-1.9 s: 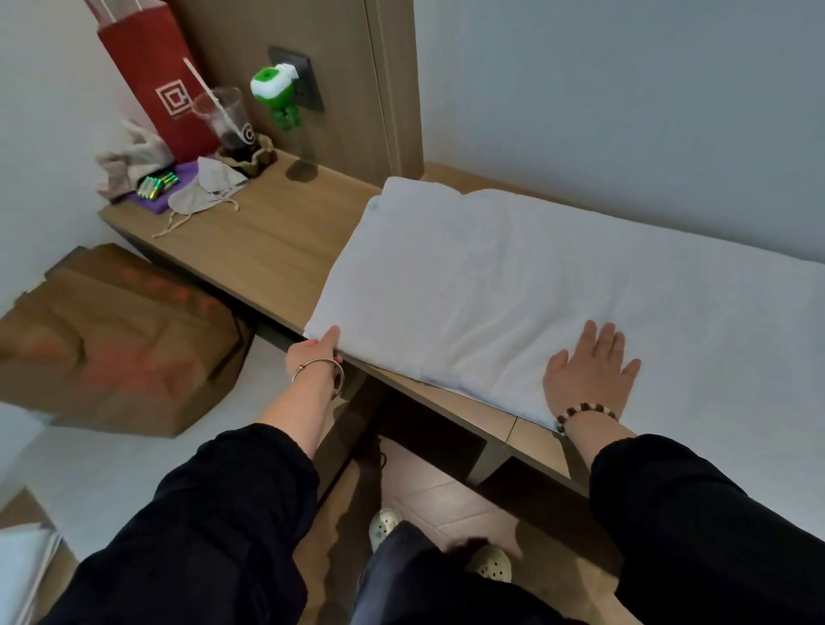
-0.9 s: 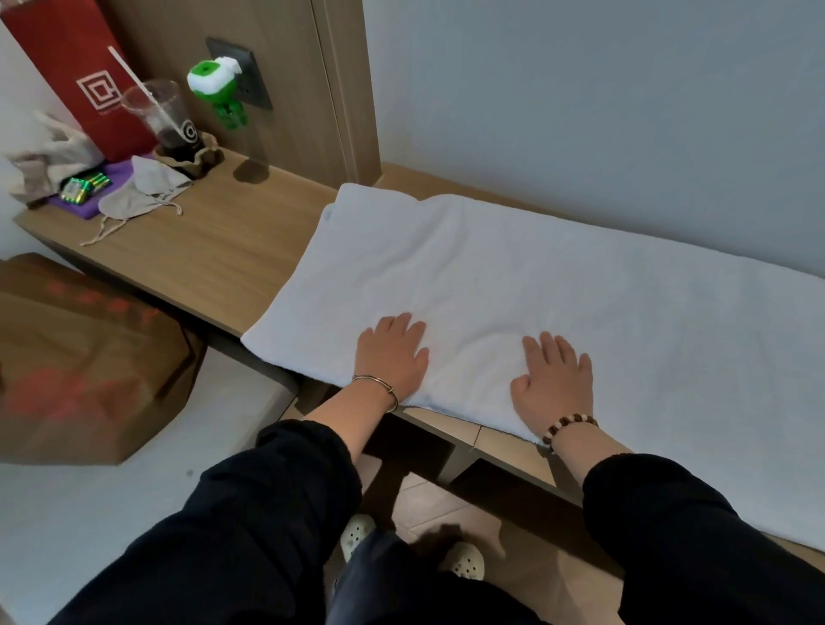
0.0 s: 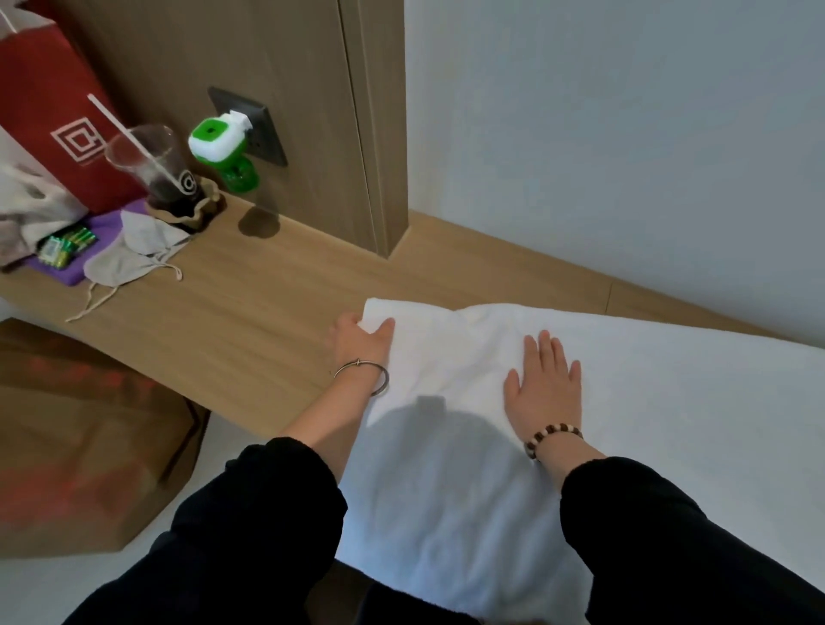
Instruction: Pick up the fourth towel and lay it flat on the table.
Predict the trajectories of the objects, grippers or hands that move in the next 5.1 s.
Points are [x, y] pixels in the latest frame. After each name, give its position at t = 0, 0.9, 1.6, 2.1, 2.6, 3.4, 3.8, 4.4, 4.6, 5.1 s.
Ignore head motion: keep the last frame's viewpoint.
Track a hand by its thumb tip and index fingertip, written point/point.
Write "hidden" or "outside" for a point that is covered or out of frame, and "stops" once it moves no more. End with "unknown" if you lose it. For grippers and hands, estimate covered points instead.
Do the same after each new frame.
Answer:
white towel: [632, 445] [617, 441] [636, 468] [599, 449] [592, 443] [598, 438] [595, 444] [574, 418] [579, 415] [582, 423]
left hand: [388, 317]/[359, 321] [360, 305]/[345, 323] [461, 382]/[465, 342] [447, 348]/[457, 317] [575, 453]/[581, 409] [683, 524]/[698, 475] [717, 483]/[698, 461] [701, 404]/[702, 360] [700, 405]/[700, 359] [694, 408]/[696, 360]
right hand: [516, 370]/[533, 336] [515, 370]/[531, 333] [510, 389]/[511, 350] [628, 423]/[644, 390] [699, 462]/[716, 423] outside outside outside outside [754, 393]/[768, 359]

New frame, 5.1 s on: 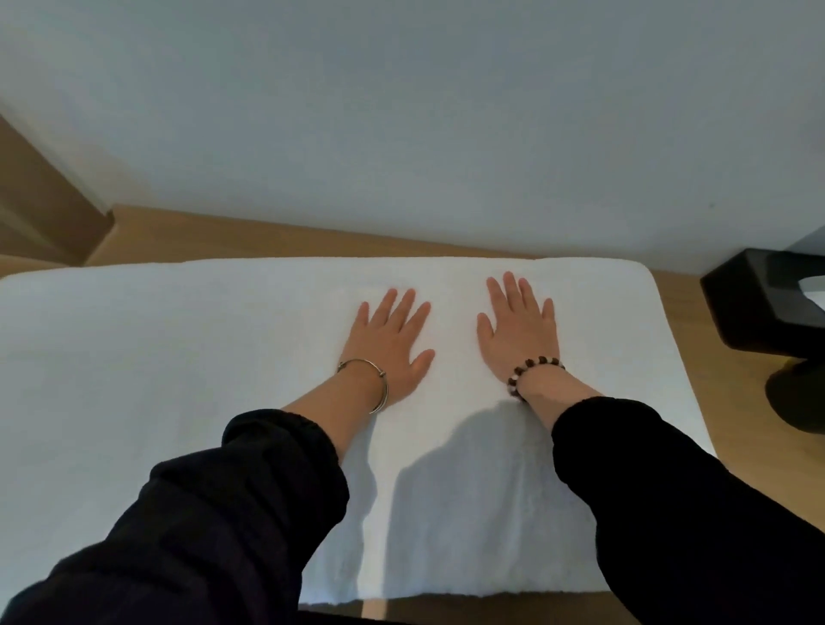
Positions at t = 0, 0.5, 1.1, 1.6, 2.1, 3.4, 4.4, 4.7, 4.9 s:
white towel: [329, 393] [373, 413] [332, 420] [322, 427] [429, 434] [378, 409] [394, 386] [343, 368] [337, 372]
left hand: [427, 344]/[423, 295] [187, 408]/[174, 362] outside outside [374, 429]/[377, 373] [388, 424]/[384, 367] [421, 429]/[416, 375] [371, 405]/[365, 355] [372, 404]/[364, 354]
right hand: [485, 314]/[495, 277] [236, 400]/[250, 350] [230, 404]/[244, 352] [231, 394]/[250, 352] [478, 322]/[438, 363] [505, 428]/[501, 416] [537, 388]/[535, 405] [493, 361]/[499, 399] [505, 417]/[537, 454]

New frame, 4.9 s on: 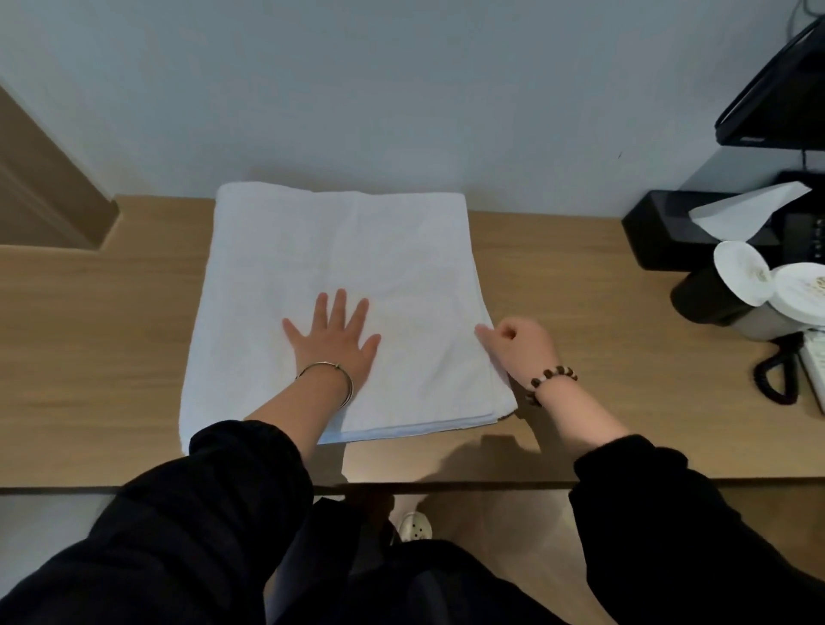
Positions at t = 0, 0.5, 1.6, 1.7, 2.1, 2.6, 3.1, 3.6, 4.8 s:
white towel: [343, 307] [342, 313] [346, 316] [347, 315] [346, 314] [350, 312] [348, 311] [381, 349] [379, 339]
left hand: [372, 331]/[361, 295] [437, 427]/[443, 386] [486, 398]/[474, 395] [480, 407]/[476, 401] [442, 424]/[462, 370] [368, 436]/[423, 387] [366, 369]/[361, 327] [369, 372]/[365, 362] [271, 252]/[243, 222]
right hand: [476, 326]/[502, 347] [481, 365]/[494, 384] [503, 387]/[495, 389] [499, 378]/[516, 397] [492, 389]/[512, 400] [501, 386]/[510, 394] [489, 376]/[476, 308] [435, 344]/[434, 340] [453, 246]/[472, 215]

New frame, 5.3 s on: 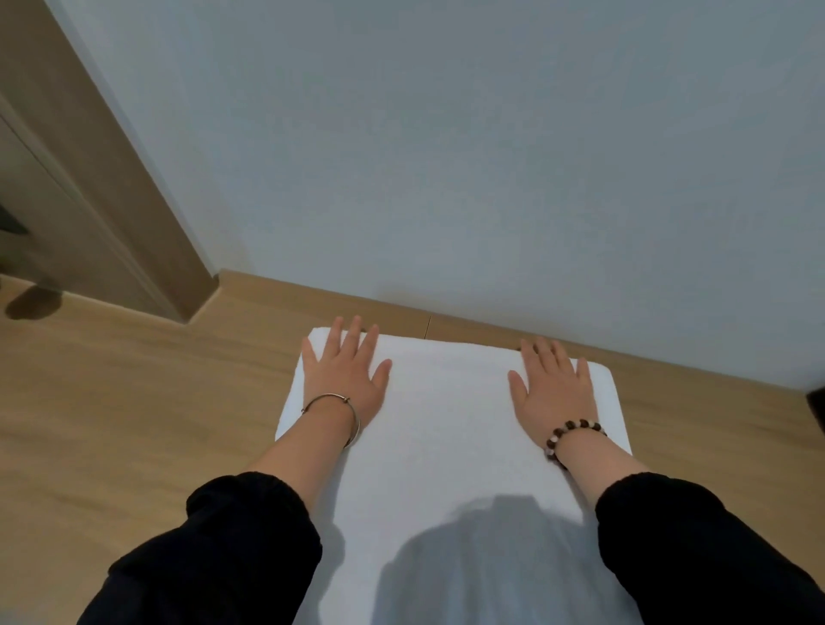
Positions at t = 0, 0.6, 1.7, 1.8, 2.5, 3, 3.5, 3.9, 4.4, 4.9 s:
white towel: [454, 477] [461, 510] [409, 521] [414, 516] [411, 410] [402, 477] [417, 491] [382, 498] [360, 487] [366, 487]
left hand: [383, 356]/[373, 319] [412, 368]/[394, 325] [332, 379]/[313, 345] [333, 382]/[310, 346] [307, 275]/[303, 252] [231, 430]/[244, 392] [213, 567]/[249, 509] [432, 458]/[422, 396] [396, 461]/[396, 392] [398, 470]/[402, 406]
right hand: [514, 368]/[526, 337] [469, 407]/[463, 369] [436, 392]/[443, 349] [448, 381]/[467, 342] [537, 295]/[539, 280] [630, 447]/[598, 420] [546, 580]/[536, 568] outside/[492, 619] [553, 507]/[545, 456] [589, 481]/[564, 485]

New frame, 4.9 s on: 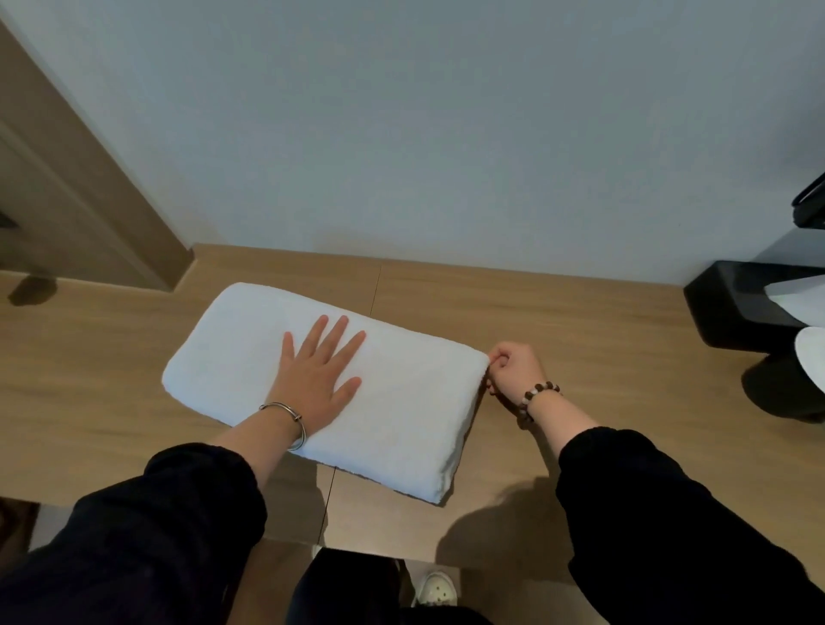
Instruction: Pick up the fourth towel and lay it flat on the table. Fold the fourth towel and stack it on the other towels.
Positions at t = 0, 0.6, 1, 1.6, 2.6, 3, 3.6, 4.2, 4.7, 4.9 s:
white towel: [335, 389] [338, 391] [352, 390] [353, 392] [381, 410] [368, 430] outside outside hidden hidden
left hand: [356, 372]/[356, 328] [365, 370]/[355, 325] [326, 348]/[322, 312] [256, 360]/[218, 337] unknown
right hand: [506, 367]/[486, 371] [416, 358]/[418, 318] [357, 348]/[361, 308] [423, 332]/[443, 300] [401, 307]/[404, 307] [395, 374]/[400, 357] outside outside unknown

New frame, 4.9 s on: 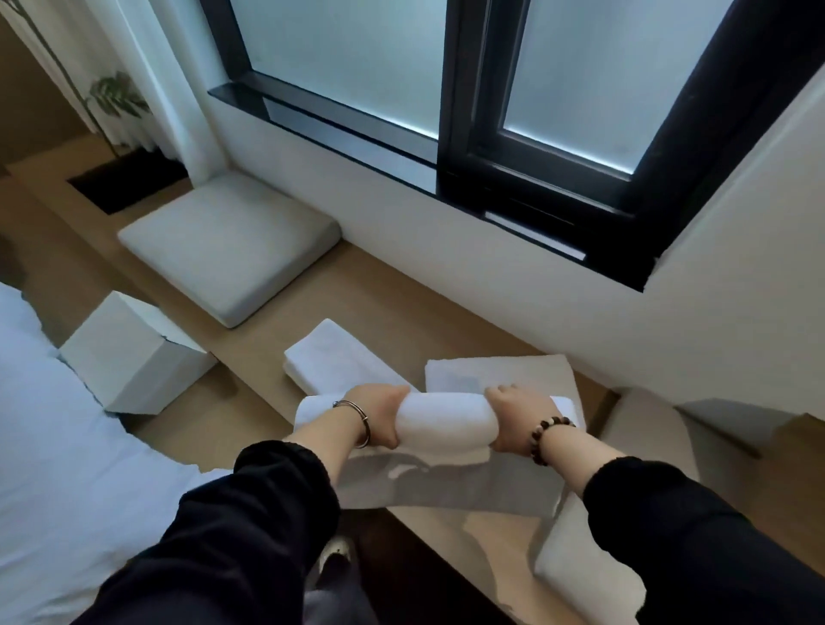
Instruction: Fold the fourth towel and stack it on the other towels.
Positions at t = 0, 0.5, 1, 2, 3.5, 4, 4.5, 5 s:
white towel: [441, 451] [486, 414] [485, 393] [504, 383] [523, 381] stops
stack of folded white towels: [503, 376] [503, 376] [503, 376] [503, 376] [500, 419] stops
left hand: [396, 436]/[401, 407] [461, 398]/[462, 381] [477, 372]/[477, 368] [473, 348]/[467, 352] [462, 346]/[456, 354] [494, 389]/[511, 358] [501, 354]/[504, 334] [500, 360]/[506, 337]
right hand: [487, 432]/[490, 404] [538, 386]/[531, 367] [543, 363]/[554, 337] [536, 387]/[540, 399] [534, 417]/[534, 420] [537, 422]/[530, 435] [535, 365]/[545, 356] [534, 372]/[551, 354]

